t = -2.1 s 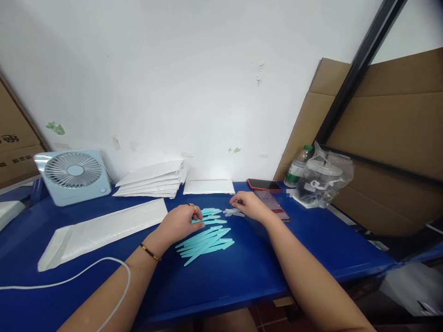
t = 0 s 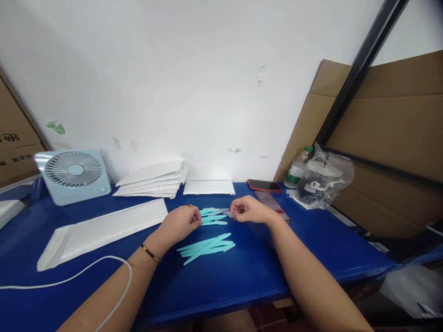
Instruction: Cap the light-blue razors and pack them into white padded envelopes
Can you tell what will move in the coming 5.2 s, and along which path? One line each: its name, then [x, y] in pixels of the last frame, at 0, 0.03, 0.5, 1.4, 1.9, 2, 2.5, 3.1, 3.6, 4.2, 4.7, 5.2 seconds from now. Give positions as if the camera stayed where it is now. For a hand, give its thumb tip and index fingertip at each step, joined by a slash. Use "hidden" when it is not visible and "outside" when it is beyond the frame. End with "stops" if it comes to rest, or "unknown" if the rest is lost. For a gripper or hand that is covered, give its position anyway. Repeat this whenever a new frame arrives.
left hand: [200, 221]/[198, 224] [200, 221]/[199, 224] [198, 218]/[197, 221] [209, 232]/[206, 235] [205, 228]/[202, 231] [206, 229]/[202, 231] [204, 224]/[201, 227] [206, 224]/[205, 220] [205, 232]/[203, 234] [202, 225]/[200, 231] [202, 224]/[202, 230] [199, 222]/[198, 228]
right hand: [239, 218]/[233, 217] [239, 219]/[232, 217] [225, 216]/[221, 217] [242, 216]/[238, 214] [237, 231]/[233, 224] [236, 232]/[232, 226] [235, 228]/[234, 223] [228, 217]/[225, 217] [234, 222]/[235, 221] [226, 229]/[227, 226] [220, 227]/[221, 225] [226, 224]/[226, 223]

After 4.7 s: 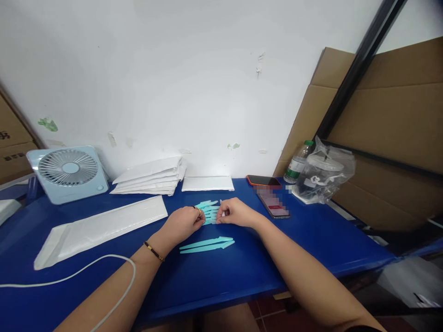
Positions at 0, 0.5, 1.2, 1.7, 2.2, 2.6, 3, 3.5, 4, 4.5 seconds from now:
left hand: [200, 221]/[200, 226] [197, 219]/[196, 224] [197, 219]/[198, 224] [207, 239]/[207, 236] [196, 227]/[199, 229] [195, 225]/[198, 228] [198, 225]/[199, 228] [208, 229]/[207, 224] [207, 225]/[204, 227] [201, 207]/[202, 213]
right hand: [219, 223]/[219, 221] [225, 220]/[225, 219] [220, 223]/[220, 222] [238, 201]/[238, 201] [230, 220]/[229, 218] [226, 221]/[225, 219] [225, 222]/[224, 220] [224, 202]/[225, 203] [237, 212]/[235, 210] [230, 200]/[226, 202]

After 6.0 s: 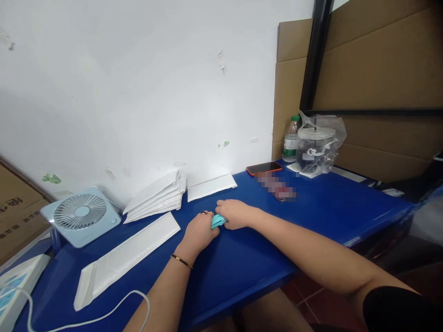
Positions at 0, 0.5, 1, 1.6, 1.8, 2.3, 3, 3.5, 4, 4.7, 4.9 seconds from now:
white padded envelope: [128, 257] [128, 257] [128, 257] [128, 257] [128, 257] [171, 271] [178, 244] [192, 243] [189, 245] [208, 240] [215, 243]
bunch of light-blue razors: [217, 220] [216, 216] [213, 221] [212, 218] [213, 208] [227, 193] [219, 211] [223, 219] [230, 212] [233, 246] [230, 266]
left hand: [213, 227]/[214, 224] [211, 219]/[211, 212] [209, 224]/[206, 226] [184, 207]/[179, 189] [189, 213]/[177, 201] [180, 269]/[170, 258] [174, 260]/[185, 226] [193, 250]/[202, 222] [216, 225]/[213, 221] [218, 258]/[233, 228] [204, 278]/[217, 239]
right hand: [227, 222]/[223, 218] [213, 230]/[215, 220] [221, 221]/[218, 219] [215, 228]/[218, 222] [218, 218]/[219, 214] [229, 203]/[226, 202] [234, 207]/[231, 208] [228, 212]/[224, 212] [230, 225]/[214, 202] [240, 232]/[237, 231] [247, 252]/[242, 243]

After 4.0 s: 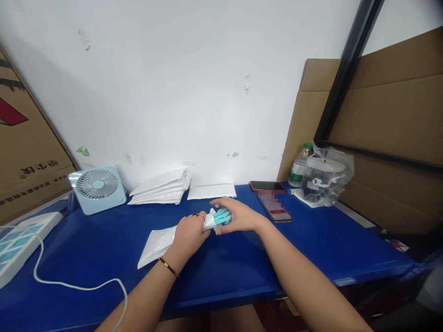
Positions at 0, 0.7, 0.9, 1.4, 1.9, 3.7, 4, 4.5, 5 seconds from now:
white padded envelope: [179, 238] [196, 238] [202, 242] [200, 241] [199, 237] [212, 187] stops
white padded envelope: [159, 181] [159, 181] [159, 181] [159, 181] [159, 181] [157, 182] [147, 189] [151, 220] [160, 195]
bunch of light-blue razors: [221, 218] [217, 249] [209, 267] hidden hidden hidden hidden hidden hidden
left hand: [207, 226]/[205, 222] [201, 256]/[221, 233] [184, 270]/[204, 238] [197, 264]/[199, 242] [195, 279]/[198, 273] [166, 252]/[170, 247] [145, 229]/[156, 223] [130, 209]/[139, 202] [170, 191]/[164, 181]
right hand: [219, 229]/[210, 205] [226, 238]/[224, 236] [228, 257]/[226, 249] [210, 263]/[205, 249] [220, 268]/[218, 259] [176, 173]/[179, 173] [170, 181]/[167, 177] [194, 231]/[192, 228] [209, 205]/[201, 205]

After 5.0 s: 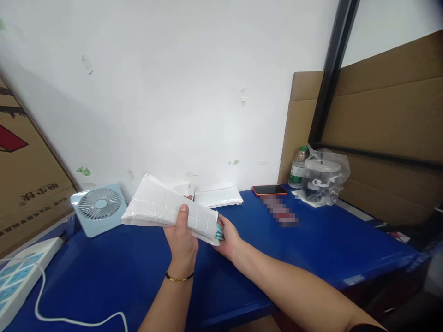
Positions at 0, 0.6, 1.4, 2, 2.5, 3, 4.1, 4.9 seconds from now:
white padded envelope: [173, 210] [151, 218] [148, 253] [146, 247] [139, 246] stops
bunch of light-blue razors: [219, 231] [217, 223] [217, 227] [215, 236] [219, 234] stops
left hand: [185, 205]/[176, 196] [159, 209]/[151, 202] [177, 256]/[174, 227] [187, 248]/[191, 228] [214, 225]/[211, 229] [207, 221]/[205, 225] [211, 232]/[208, 233] [212, 232]/[209, 234]
right hand: [218, 215]/[210, 216] [217, 209]/[220, 218] [228, 207]/[230, 217] [220, 218]/[226, 224] [221, 215]/[227, 220] [226, 210]/[229, 213] [223, 227]/[224, 224] [228, 229]/[229, 226]

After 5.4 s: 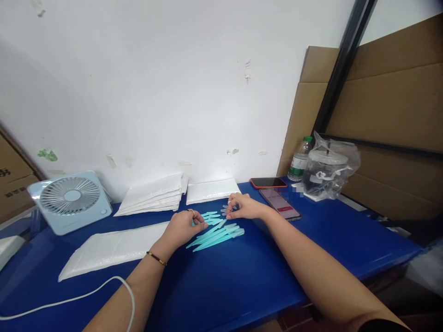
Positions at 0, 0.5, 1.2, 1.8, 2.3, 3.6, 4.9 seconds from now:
left hand: [207, 225]/[202, 224] [207, 228]/[203, 231] [215, 235]/[209, 236] [210, 231]/[205, 229] [201, 224]/[198, 224] [206, 233]/[203, 233] [213, 240]/[211, 241]
right hand: [227, 218]/[228, 216] [223, 223]/[223, 218] [229, 226]/[230, 222] [230, 227]/[231, 222] [231, 218]/[233, 215] [228, 229]/[229, 226] [237, 225]/[234, 222]

